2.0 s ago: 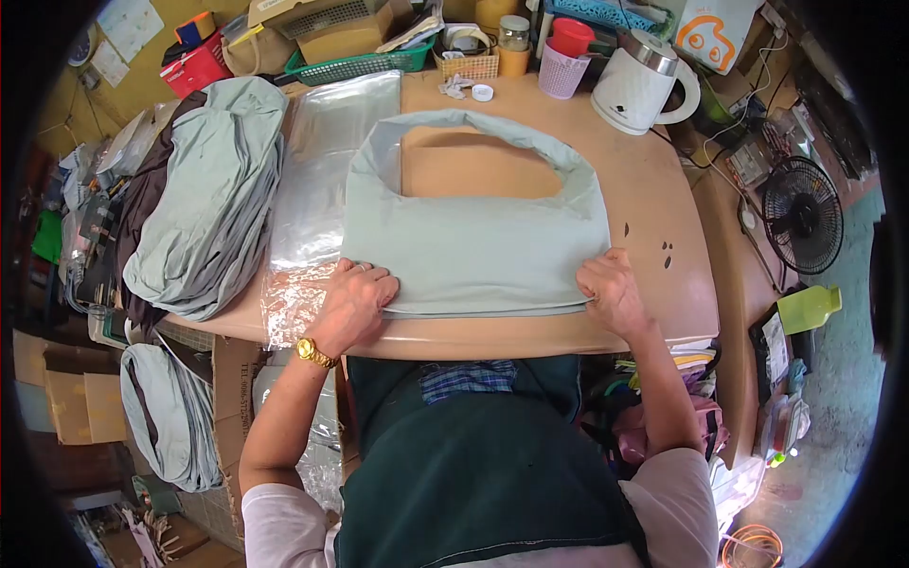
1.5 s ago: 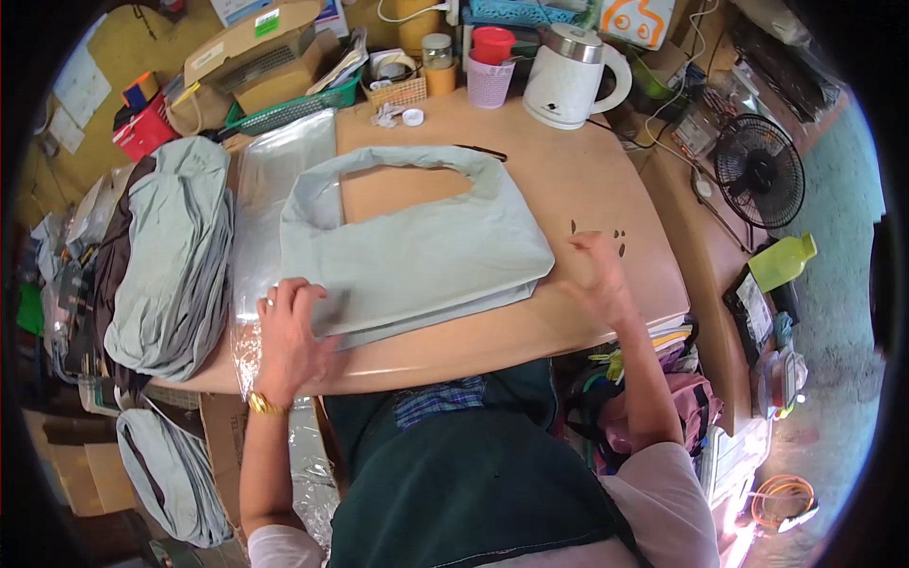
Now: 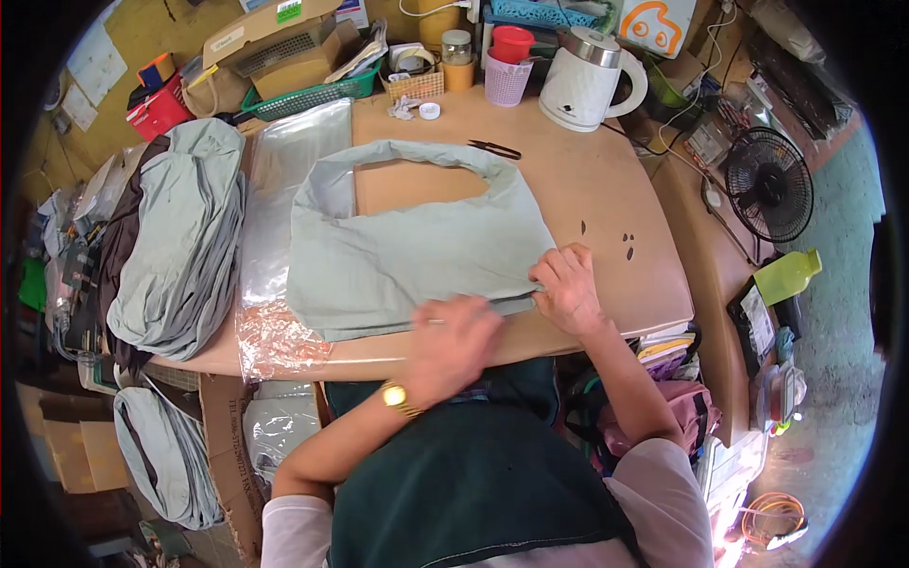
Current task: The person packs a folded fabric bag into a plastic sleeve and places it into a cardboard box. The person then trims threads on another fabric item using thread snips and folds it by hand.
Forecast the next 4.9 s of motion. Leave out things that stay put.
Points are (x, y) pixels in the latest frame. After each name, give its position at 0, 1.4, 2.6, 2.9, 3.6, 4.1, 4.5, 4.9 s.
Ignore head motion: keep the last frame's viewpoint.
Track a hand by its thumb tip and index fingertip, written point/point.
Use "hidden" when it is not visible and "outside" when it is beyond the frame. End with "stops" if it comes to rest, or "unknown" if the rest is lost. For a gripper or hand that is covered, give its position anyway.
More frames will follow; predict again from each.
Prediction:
pale green fabric shoulder bag: (419, 258) (450, 268) (443, 269) (438, 283) (415, 293) (405, 293) (412, 304) (413, 306)
small crumpled white rag: (403, 106) (403, 106) (403, 106) (403, 106) (403, 106) (384, 141) (434, 251) hidden
left hand: (483, 344)/(490, 313) (290, 321)/(286, 311) (422, 279)/(378, 235) unknown
right hand: (539, 292)/(535, 278) (487, 271)/(494, 226) (472, 271)/(484, 219) (471, 283)/(486, 229) (418, 136)/(410, 126) (400, 127)/(395, 127) (450, 248)/(438, 239) (470, 271)/(456, 258)

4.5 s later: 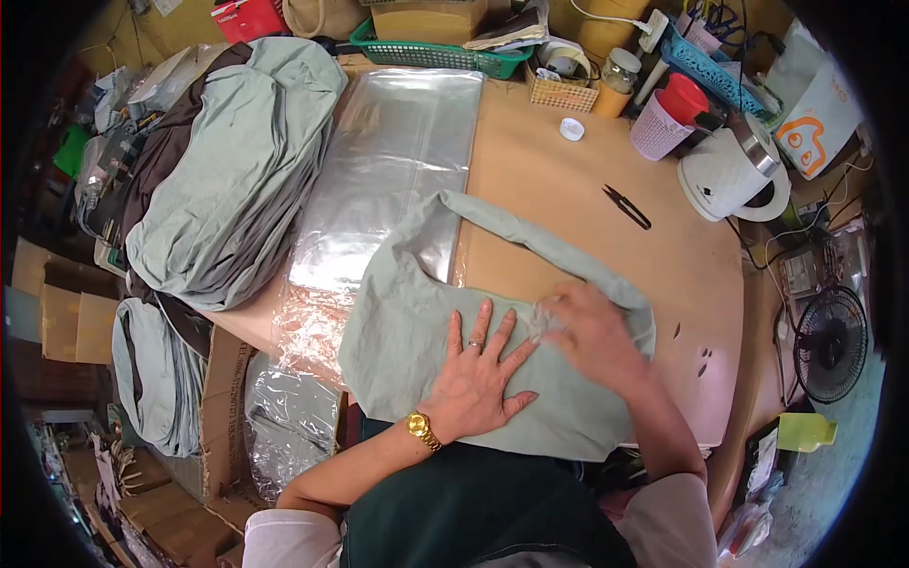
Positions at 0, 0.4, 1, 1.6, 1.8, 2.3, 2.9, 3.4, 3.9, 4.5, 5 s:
small crumpled white rag: (544, 321) hidden hidden (510, 319) (508, 318) (503, 316) (520, 322) (533, 327) (520, 324) (503, 319) (556, 296)
right hand: (560, 321)/(553, 308) (567, 349)/(560, 331) (554, 343)/(548, 332) (522, 328)/(518, 324) (539, 334)/(536, 328) (521, 325)/(521, 322) (530, 328)/(531, 325) (541, 330)/(543, 329) (529, 323)/(532, 327) (517, 322)/(518, 324) (558, 303)/(558, 299)

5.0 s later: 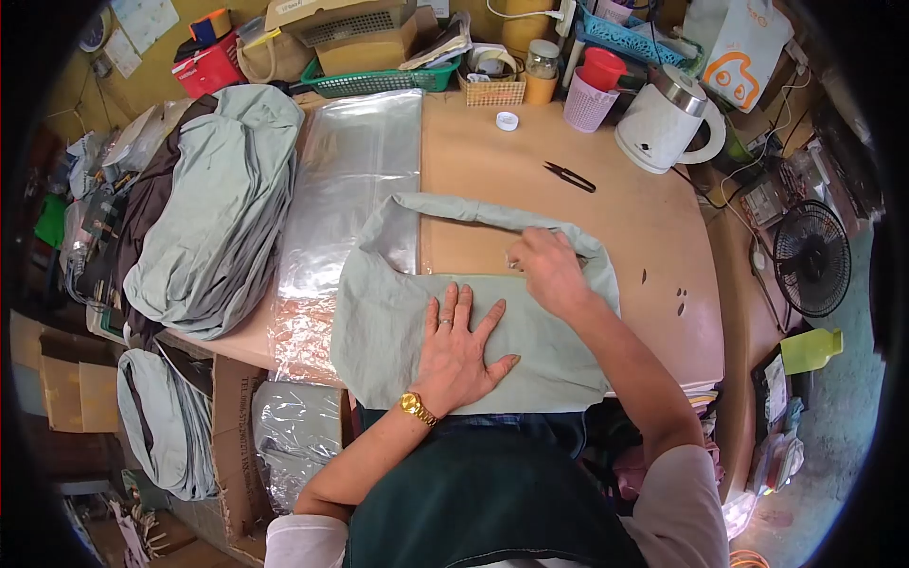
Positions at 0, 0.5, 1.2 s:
small crumpled white rag: (514, 261) (520, 262) (481, 302)
left hand: (514, 358)/(500, 303) (472, 317)/(471, 282) (470, 341)/(475, 306)
right hand: (517, 268)/(516, 264) (525, 264)/(526, 261) (490, 298)/(487, 301)

